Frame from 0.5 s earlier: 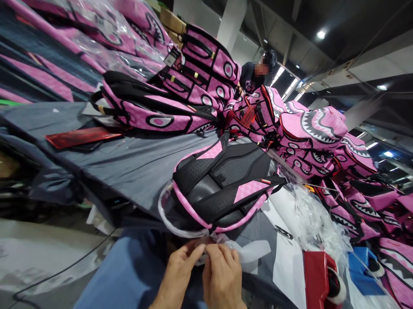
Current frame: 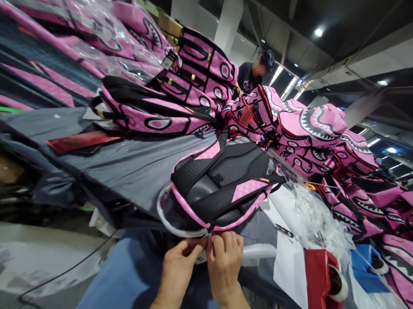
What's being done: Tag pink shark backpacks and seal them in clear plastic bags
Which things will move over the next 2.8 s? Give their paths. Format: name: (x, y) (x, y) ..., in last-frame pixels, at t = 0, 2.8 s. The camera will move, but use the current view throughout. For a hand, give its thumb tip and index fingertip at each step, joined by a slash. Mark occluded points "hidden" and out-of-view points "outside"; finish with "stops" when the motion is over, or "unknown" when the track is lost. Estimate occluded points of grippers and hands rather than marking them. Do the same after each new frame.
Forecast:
right hand: (215, 234)/(209, 240) (244, 269)/(239, 279)

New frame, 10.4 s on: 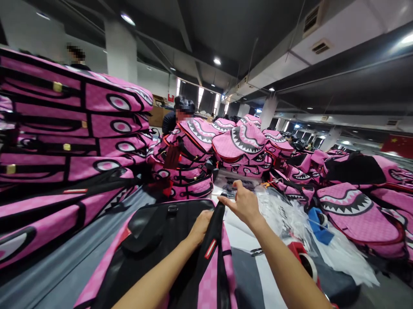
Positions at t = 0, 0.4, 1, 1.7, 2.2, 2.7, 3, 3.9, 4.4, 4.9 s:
pink shark backpack: (165, 262) (165, 252) (164, 263) (168, 265) (171, 254) (167, 289) (170, 290) (156, 261) (143, 257) (149, 262)
left hand: (221, 216)/(219, 216) (222, 219)/(219, 223) (229, 219)/(233, 198) unknown
right hand: (218, 196)/(231, 191) (214, 216)/(216, 210) (223, 208)/(226, 206) (201, 202)/(207, 197) (187, 217)/(190, 205) (189, 242)/(185, 228) (186, 233)/(183, 224) (186, 204)/(186, 198) (130, 214)/(132, 205) (132, 291)/(122, 283)

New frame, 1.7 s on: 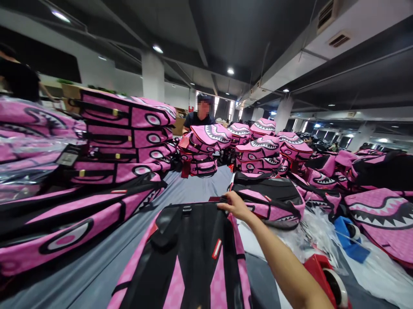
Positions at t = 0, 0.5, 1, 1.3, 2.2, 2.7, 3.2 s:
pink shark backpack: (187, 262) (190, 252) (186, 284) (190, 286) (177, 257) (167, 252) (171, 257)
right hand: (216, 204)/(221, 200) (204, 218)/(207, 206) (205, 242)/(202, 228) (203, 233)/(200, 224) (203, 206)/(203, 200) (157, 213)/(159, 205) (157, 282)/(150, 273)

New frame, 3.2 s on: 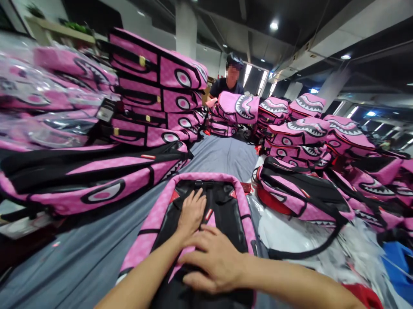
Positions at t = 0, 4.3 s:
pink shark backpack: (194, 236) (204, 231)
left hand: (208, 200)/(207, 194) (229, 248)/(233, 237)
right hand: (179, 266)/(173, 252) (247, 215)/(247, 227)

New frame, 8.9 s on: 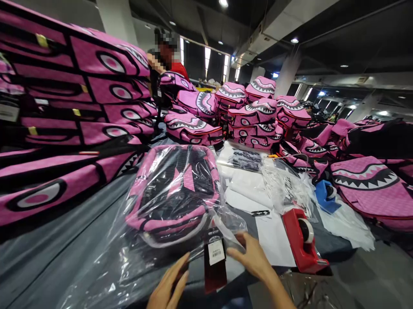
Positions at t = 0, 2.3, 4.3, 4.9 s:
pink shark backpack: (177, 189) hidden (171, 197) (171, 197)
clear plastic bag: (171, 219) (179, 198) (174, 232) (169, 221)
right hand: (232, 247)/(235, 238) (239, 222)/(235, 216) (245, 234)/(248, 245) (250, 243)/(251, 232)

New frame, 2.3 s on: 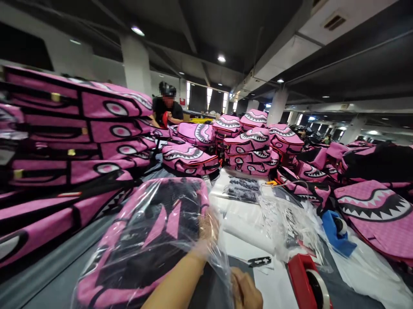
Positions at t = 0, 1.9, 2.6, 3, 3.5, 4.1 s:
clear plastic bag: (158, 249) (145, 304) (139, 287) (144, 274) (146, 271) (152, 268)
right hand: (232, 281)/(227, 269) (239, 300)/outside outside/(248, 295) (243, 279)/(241, 292) (232, 266)/(234, 276) (236, 266)/(235, 274)

